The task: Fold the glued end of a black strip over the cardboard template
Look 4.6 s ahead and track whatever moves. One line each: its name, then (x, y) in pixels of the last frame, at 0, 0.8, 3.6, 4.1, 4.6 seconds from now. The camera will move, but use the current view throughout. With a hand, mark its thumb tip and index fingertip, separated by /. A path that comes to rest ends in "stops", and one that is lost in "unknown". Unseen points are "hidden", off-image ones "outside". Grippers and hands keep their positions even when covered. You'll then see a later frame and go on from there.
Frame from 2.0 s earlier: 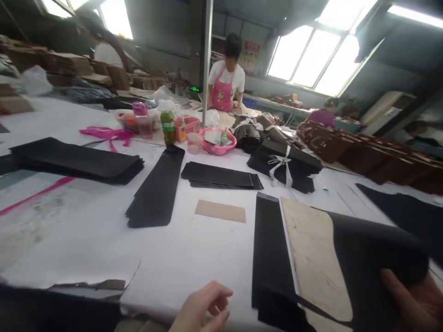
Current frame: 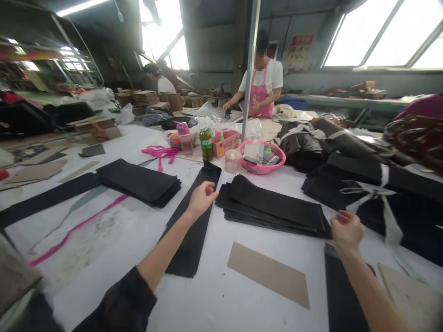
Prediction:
black leather strip: (194, 228) (183, 217) outside outside outside
left hand: (217, 192)/(215, 187) (152, 262)/(153, 248) (168, 315)/(169, 274) outside/(205, 289) outside/(243, 318)
right hand: (330, 216)/(338, 212) (177, 274)/(171, 255) unknown

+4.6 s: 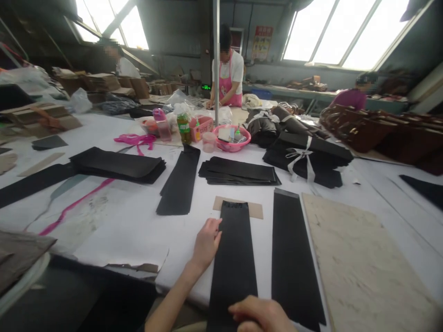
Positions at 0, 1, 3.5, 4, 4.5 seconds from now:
black leather strip: (235, 265) (227, 280) (236, 208) stops
black leather strip: (294, 254) (300, 251) (278, 272) (267, 271) (231, 260)
left hand: (219, 232)/(224, 221) (223, 241)/(229, 235) (260, 269)/(261, 251) (253, 288)/(259, 267) (228, 223)/(227, 228)

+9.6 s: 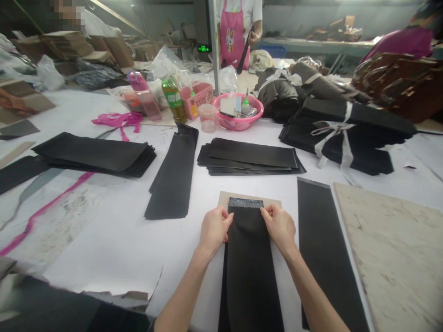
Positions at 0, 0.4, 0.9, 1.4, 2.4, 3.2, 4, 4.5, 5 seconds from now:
black leather strip: (251, 269) (250, 262) (251, 268) (251, 277) (248, 284) (248, 283) (248, 284) stops
left hand: (233, 213)/(229, 222) (233, 212)/(230, 222) (234, 213)/(230, 222) (233, 214)/(229, 222) (240, 212)/(240, 213) (240, 209)/(243, 205) (239, 210)/(244, 204) (240, 211)/(246, 203) (241, 212)/(251, 204)
right hand: (264, 208)/(265, 215) (264, 208)/(266, 215) (265, 208)/(266, 216) (264, 209)/(266, 216) (250, 206)/(250, 202) (250, 206)/(247, 204) (253, 208)/(248, 209) (256, 210)/(251, 210) (261, 210)/(258, 211)

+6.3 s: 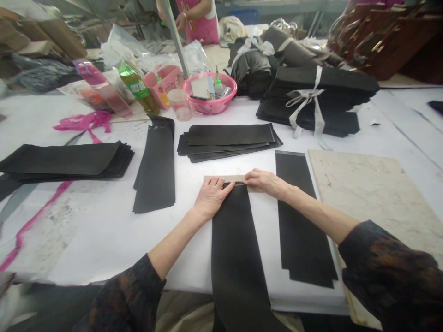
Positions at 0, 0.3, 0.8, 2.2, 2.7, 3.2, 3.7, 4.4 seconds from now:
black leather strip: (239, 184) (236, 184) (227, 186) (221, 185) (224, 184) (224, 200) (243, 326) outside
black leather strip: (237, 248) (236, 248) (236, 250) (236, 246) (238, 250) (238, 271) outside outside
left hand: (225, 190)/(234, 182) (225, 191)/(233, 182) (218, 189)/(223, 184) (210, 190)/(217, 184) (207, 191)/(214, 185) (217, 203)/(219, 201) (228, 288)/(238, 293) (217, 277)/(221, 278)
right hand: (249, 186)/(246, 188) (244, 183)/(240, 180) (232, 187)/(226, 184) (233, 187)/(225, 184) (233, 187)/(233, 182) (231, 199)/(231, 196) (252, 241)/(253, 240) (249, 273)/(251, 274)

